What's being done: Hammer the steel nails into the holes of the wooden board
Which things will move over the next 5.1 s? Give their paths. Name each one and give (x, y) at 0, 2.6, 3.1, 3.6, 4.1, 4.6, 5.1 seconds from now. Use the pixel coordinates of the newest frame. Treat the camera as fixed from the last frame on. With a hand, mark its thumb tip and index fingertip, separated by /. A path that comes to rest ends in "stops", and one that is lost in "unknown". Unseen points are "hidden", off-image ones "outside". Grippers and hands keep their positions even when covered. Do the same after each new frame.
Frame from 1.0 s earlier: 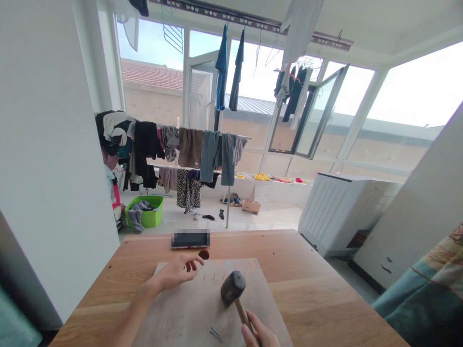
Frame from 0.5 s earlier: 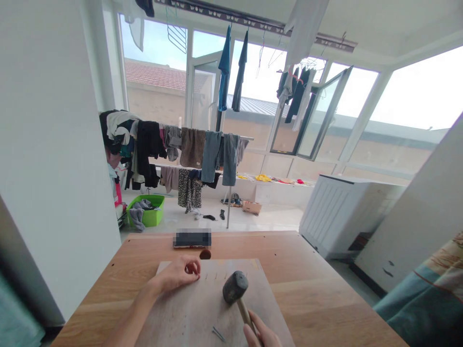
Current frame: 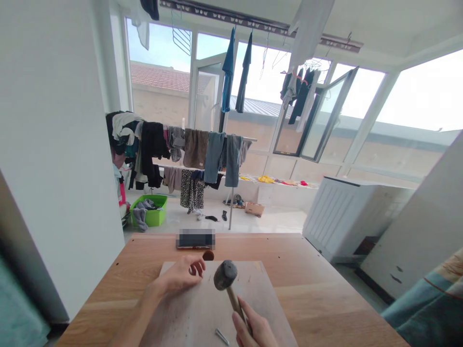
black rubber mallet: hidden hidden hidden (226, 290) (204, 277) (223, 293) (254, 317)
steel nail: hidden (222, 336) (222, 336) (222, 336) (222, 336) (222, 336) (235, 319)
left hand: (197, 281)/(203, 274) (194, 277)/(194, 281) (192, 282)/(193, 282) (190, 282)/(191, 281) (190, 282)/(189, 281) (193, 279)/(193, 274) (227, 338)/(238, 341)

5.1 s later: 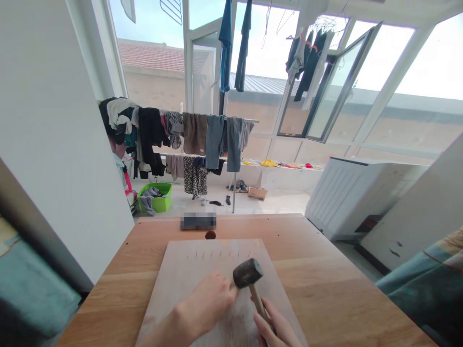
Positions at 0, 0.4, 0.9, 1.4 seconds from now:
steel nail: (234, 287) (189, 259) (184, 258) (188, 255)
left hand: (227, 302)/(237, 304) (190, 262)/(195, 259) (181, 259)/(185, 257) (187, 255)/(186, 251)

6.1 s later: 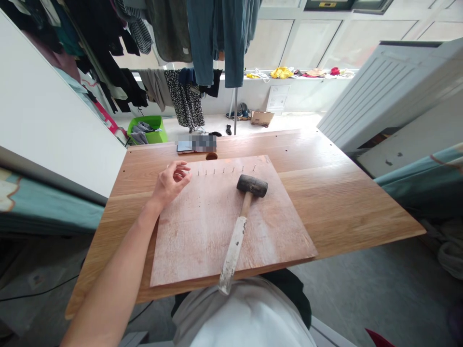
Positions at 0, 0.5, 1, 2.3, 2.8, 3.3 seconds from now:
left hand: (192, 175)/(188, 165) (192, 174)/(188, 165) (191, 173)/(187, 164) (192, 173)/(187, 164) (181, 211)/(175, 195) (183, 249)/(180, 230)

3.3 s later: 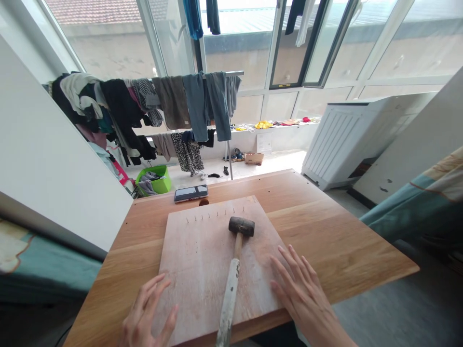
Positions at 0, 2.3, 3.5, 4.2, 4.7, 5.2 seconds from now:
steel nail: (195, 220) (195, 220) (195, 220) (216, 210) hidden hidden
steel nail: (187, 221) (187, 221) (210, 210) hidden hidden hidden
steel nail: (210, 216) (210, 216) (210, 216) (210, 216) (223, 208) hidden
steel nail: (218, 215) (218, 215) (218, 215) (218, 215) (218, 215) (228, 207)
steel nail: (226, 213) (226, 213) (226, 213) (226, 213) (226, 213) (235, 203)
steel nail: (234, 212) (234, 212) (234, 212) (238, 206) (241, 202) hidden
left hand: (172, 306)/(170, 283) (196, 278)/(202, 273) (207, 212)/(212, 210) (214, 210)/(218, 211) (221, 210)/(224, 210) (226, 208)/(230, 208)
right hand: (274, 282)/(269, 258) (297, 256)/(290, 251) (260, 200)/(259, 195) unknown

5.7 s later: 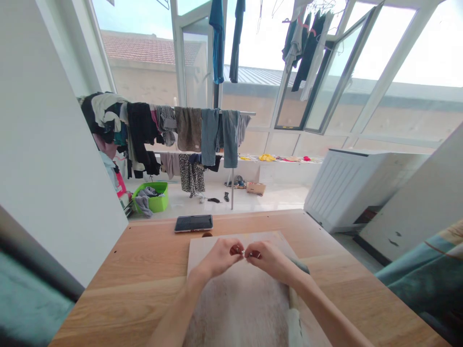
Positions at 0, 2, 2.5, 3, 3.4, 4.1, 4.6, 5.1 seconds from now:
black rubber mallet: (293, 294) (293, 294) (293, 294) (293, 294) (293, 294) (298, 294) (297, 284) (291, 276)
steel nail: hidden hidden hidden hidden hidden (220, 287) (250, 251) (258, 248)
left hand: (243, 257)/(245, 255) outside outside (210, 326)/(209, 290) (247, 320)/(253, 297) (214, 292)/(219, 293) (248, 254)/(253, 254) (259, 249)/(261, 250)

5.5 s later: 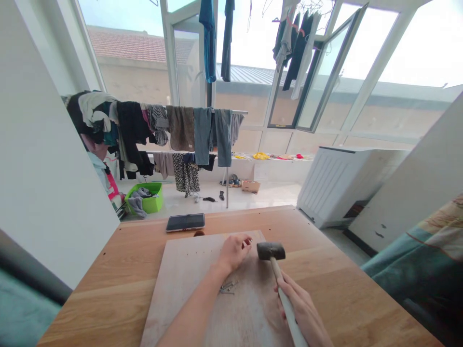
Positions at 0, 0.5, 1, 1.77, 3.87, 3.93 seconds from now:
black rubber mallet: (274, 263) (265, 254) (269, 249) hidden (258, 244) (258, 244)
right hand: (276, 276)/(273, 284) (263, 272)/(266, 259) (270, 267)/(267, 258) unknown

